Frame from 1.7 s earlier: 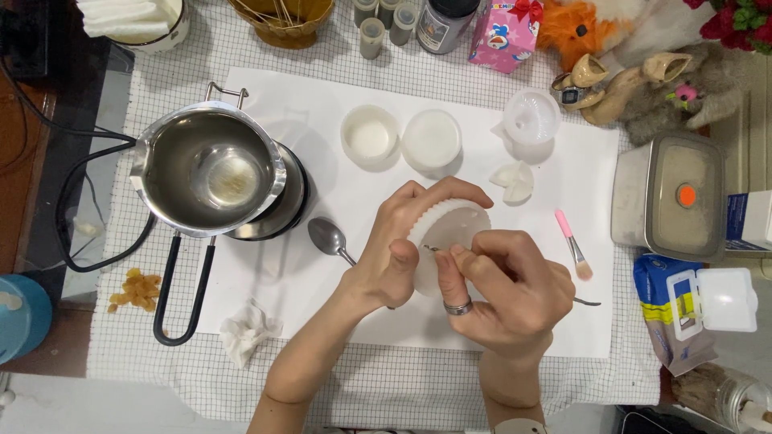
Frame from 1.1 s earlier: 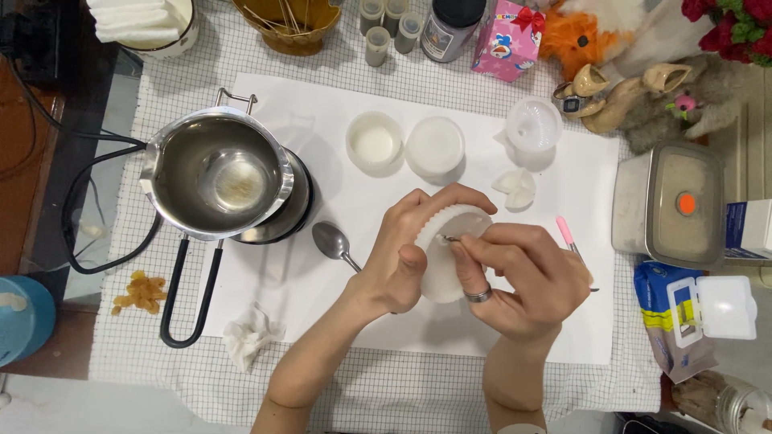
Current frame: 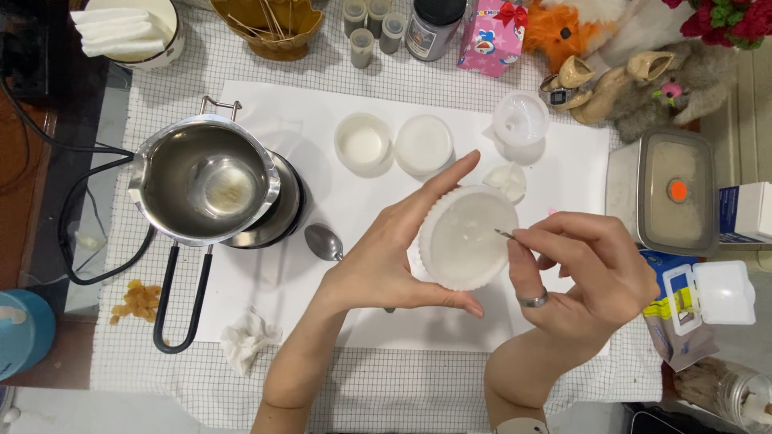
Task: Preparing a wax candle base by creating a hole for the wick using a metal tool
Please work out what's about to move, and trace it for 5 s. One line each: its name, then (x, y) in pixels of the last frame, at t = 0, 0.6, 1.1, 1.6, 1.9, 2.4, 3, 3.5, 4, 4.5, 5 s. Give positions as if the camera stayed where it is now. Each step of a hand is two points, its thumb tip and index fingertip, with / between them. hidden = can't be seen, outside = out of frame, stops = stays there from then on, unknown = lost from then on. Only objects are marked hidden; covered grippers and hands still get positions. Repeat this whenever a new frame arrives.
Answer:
round white fluted wax candle base: (466, 237) (477, 252) (468, 237) (462, 237) (453, 226) (451, 232) (450, 235) (460, 237) (454, 238) (463, 238) (455, 241)
thin metal carving tool: (567, 259) (568, 253) (558, 252) (548, 249) (539, 258) (535, 245) (536, 247) (551, 242) (533, 254) (545, 244) (531, 244)
left hand: (480, 317)/(471, 157) (498, 321)/(494, 184) (497, 281)/(467, 186) (493, 268)/(469, 188) (480, 254)/(452, 179) (479, 269)/(457, 181) (483, 264)/(459, 186) (494, 281)/(468, 184) (483, 263)/(465, 189) stops
right hand: (517, 230)/(523, 233) (535, 229)/(522, 225) (493, 222)/(507, 233) (481, 228)/(489, 240) (462, 250)/(474, 263) (471, 216)/(481, 233) (470, 233)/(479, 248) (485, 216)/(498, 224) (461, 244)/(478, 263) (479, 221)/(496, 239) (464, 230)/(482, 243)

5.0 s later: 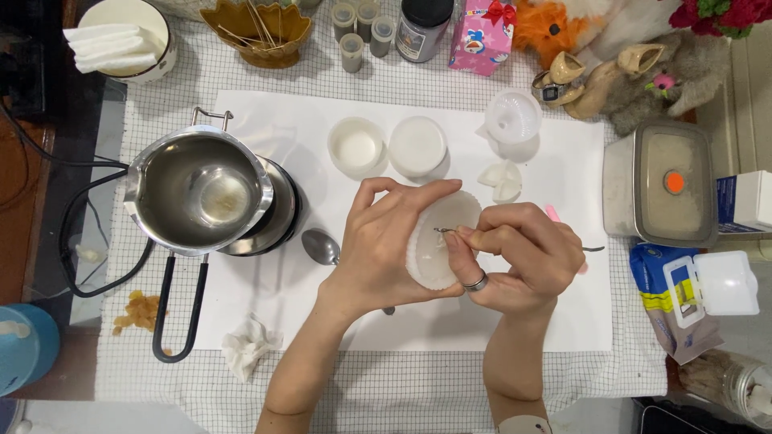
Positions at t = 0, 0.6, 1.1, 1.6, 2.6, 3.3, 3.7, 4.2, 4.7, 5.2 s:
round white fluted wax candle base: (444, 239) (443, 227) (432, 234) (421, 240) (412, 254) (409, 256) (415, 245) (441, 263) (430, 223) (450, 268)
thin metal carving tool: (519, 240) (527, 242) (539, 246) (523, 242) (519, 238) (515, 231) (525, 241) (534, 229) (561, 249) (543, 267)
left hand: (473, 261)/(451, 187) (463, 265)/(434, 177) (417, 250)/(428, 180) (429, 274)/(427, 200) (397, 257)/(447, 222) (409, 218)/(446, 246) (398, 220)/(454, 217) (442, 233)/(476, 239) (429, 242)/(434, 167) (443, 300)/(483, 229)
right hand: (452, 228)/(471, 240) (454, 240)/(473, 251) (478, 224)/(489, 231) (480, 228)/(483, 234) (446, 254)/(474, 258) (439, 243)/(463, 247) (447, 255)/(472, 256) (461, 225)/(482, 233) (542, 237)/(506, 223) (448, 293)/(498, 274)

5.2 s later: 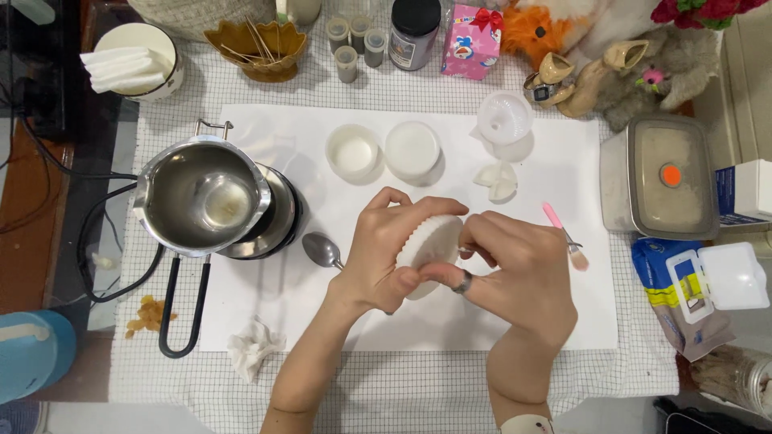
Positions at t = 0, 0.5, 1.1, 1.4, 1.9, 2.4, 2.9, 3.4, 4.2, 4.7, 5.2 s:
round white fluted wax candle base: (428, 251) (427, 260) (428, 241) (436, 243) (426, 229) (404, 233) (370, 232) (362, 236) (373, 237) (393, 250) (390, 244)
thin metal carving tool: (521, 250) (535, 281) (542, 277) (538, 290) (496, 288) (460, 287) (414, 295) (407, 295) (420, 299) (432, 291) (428, 299)
left hand: (415, 276)/(463, 216) (406, 290)/(459, 218) (458, 300)/(438, 177) (469, 329)/(438, 189) (463, 273)/(413, 173) (381, 253)/(398, 174) (301, 246)/(379, 184) (292, 249)/(373, 186) (311, 249)/(385, 189) (340, 260)/(411, 204) (336, 255)/(404, 196)
right hand: (430, 277)/(481, 260) (463, 255)/(462, 248) (462, 281)/(469, 234) (494, 258)/(481, 235) (492, 255)/(463, 237) (454, 275)/(438, 249) (417, 288)/(400, 267) (411, 289)/(396, 268) (421, 295)/(406, 271) (433, 285)/(423, 263) (432, 291)/(419, 268)

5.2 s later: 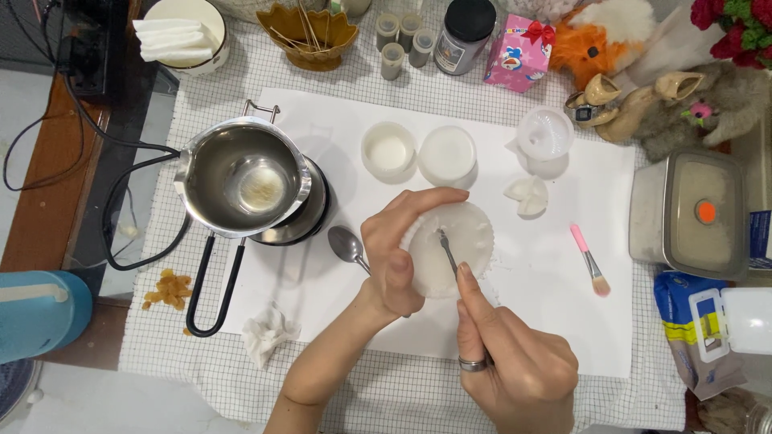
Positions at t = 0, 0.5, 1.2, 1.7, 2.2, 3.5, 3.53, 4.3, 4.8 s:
round white fluted wax candle base: (448, 248) (449, 248) (425, 236) (444, 246) (443, 246) (444, 247) (444, 247) (443, 250) (427, 252)
thin metal carving tool: (470, 307) (471, 302) (458, 314) (468, 306) (467, 303) (471, 300) (471, 300) (475, 298) (486, 289)
left hand: (400, 254)/(459, 201) (402, 255)/(459, 201) (370, 246)/(432, 190) (403, 259)/(452, 201) (404, 260)/(454, 201) (408, 261)/(454, 201) (408, 261)/(454, 201) (401, 254)/(457, 204) (376, 237)/(456, 213)
right hand: (474, 300)/(465, 276) (471, 296)/(465, 270) (458, 307)/(448, 283) (470, 299)/(462, 272) (469, 295)/(463, 272) (470, 287)/(463, 266) (470, 287)/(462, 266) (472, 279)/(464, 260) (473, 269)/(465, 251)

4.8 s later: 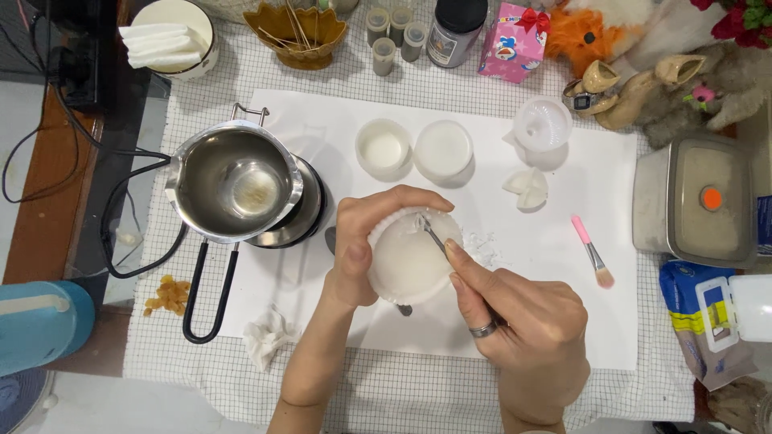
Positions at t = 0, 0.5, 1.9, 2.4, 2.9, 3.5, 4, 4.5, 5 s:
round white fluted wax candle base: (414, 254) (403, 262) (448, 275) (443, 230) (430, 233) (421, 231) (434, 241) (414, 226) (431, 240)
thin metal carving tool: (478, 289) (484, 292) (546, 299) (499, 317) (465, 304) (455, 296) (464, 289) (457, 301) (464, 296)
left hand: (357, 243)/(445, 212) (342, 232)/(444, 223) (450, 252)/(507, 224) (391, 210)/(464, 182) (382, 243)/(443, 187) (361, 239)/(434, 185) (392, 247)/(452, 193) (355, 223)/(417, 164) (386, 246)/(445, 197)
right hand: (465, 269)/(456, 250) (471, 279)/(457, 261) (544, 299)/(531, 265) (507, 314)/(486, 285) (478, 299)/(454, 275) (460, 289)/(444, 268) (463, 275)/(453, 255) (460, 292)/(445, 271) (465, 287)/(455, 266)

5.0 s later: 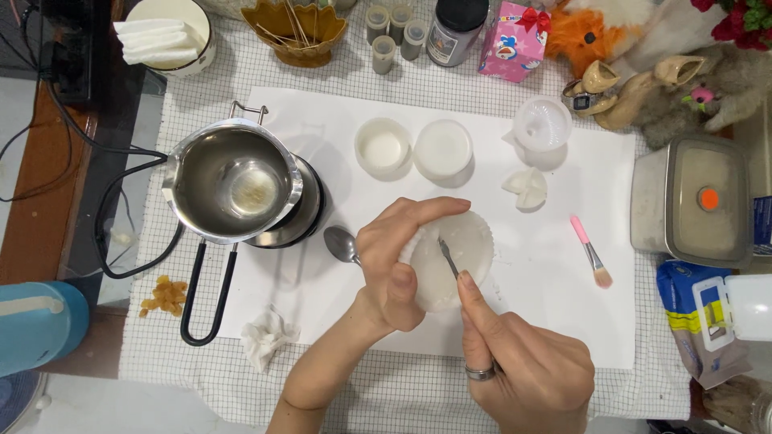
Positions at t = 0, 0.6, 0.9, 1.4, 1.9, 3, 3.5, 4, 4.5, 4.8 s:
round white fluted wax candle base: (446, 259) (455, 260) (452, 259) (467, 267) (454, 264) (457, 281) (450, 284) (492, 306) (496, 306) (489, 268)
thin metal carving tool: (476, 313) (481, 315) (479, 317) (485, 315) (476, 304) (522, 312) (559, 301) (554, 310) (571, 320) (562, 336)
left hand: (403, 268)/(459, 212) (407, 272)/(461, 210) (407, 272)/(459, 207) (429, 280)/(472, 218) (400, 259)/(462, 213) (401, 256)/(485, 233) (401, 226)/(511, 228) (481, 263)/(548, 241) (491, 259)/(552, 259) (468, 233)/(524, 220)
right hand: (477, 303)/(468, 282) (487, 310)/(471, 286) (484, 310)/(467, 286) (490, 304)/(474, 283) (474, 296)/(464, 271) (529, 301)/(515, 281) (558, 293)/(578, 265) (549, 293)/(561, 267) (575, 310)/(585, 286) (581, 344)/(571, 300)

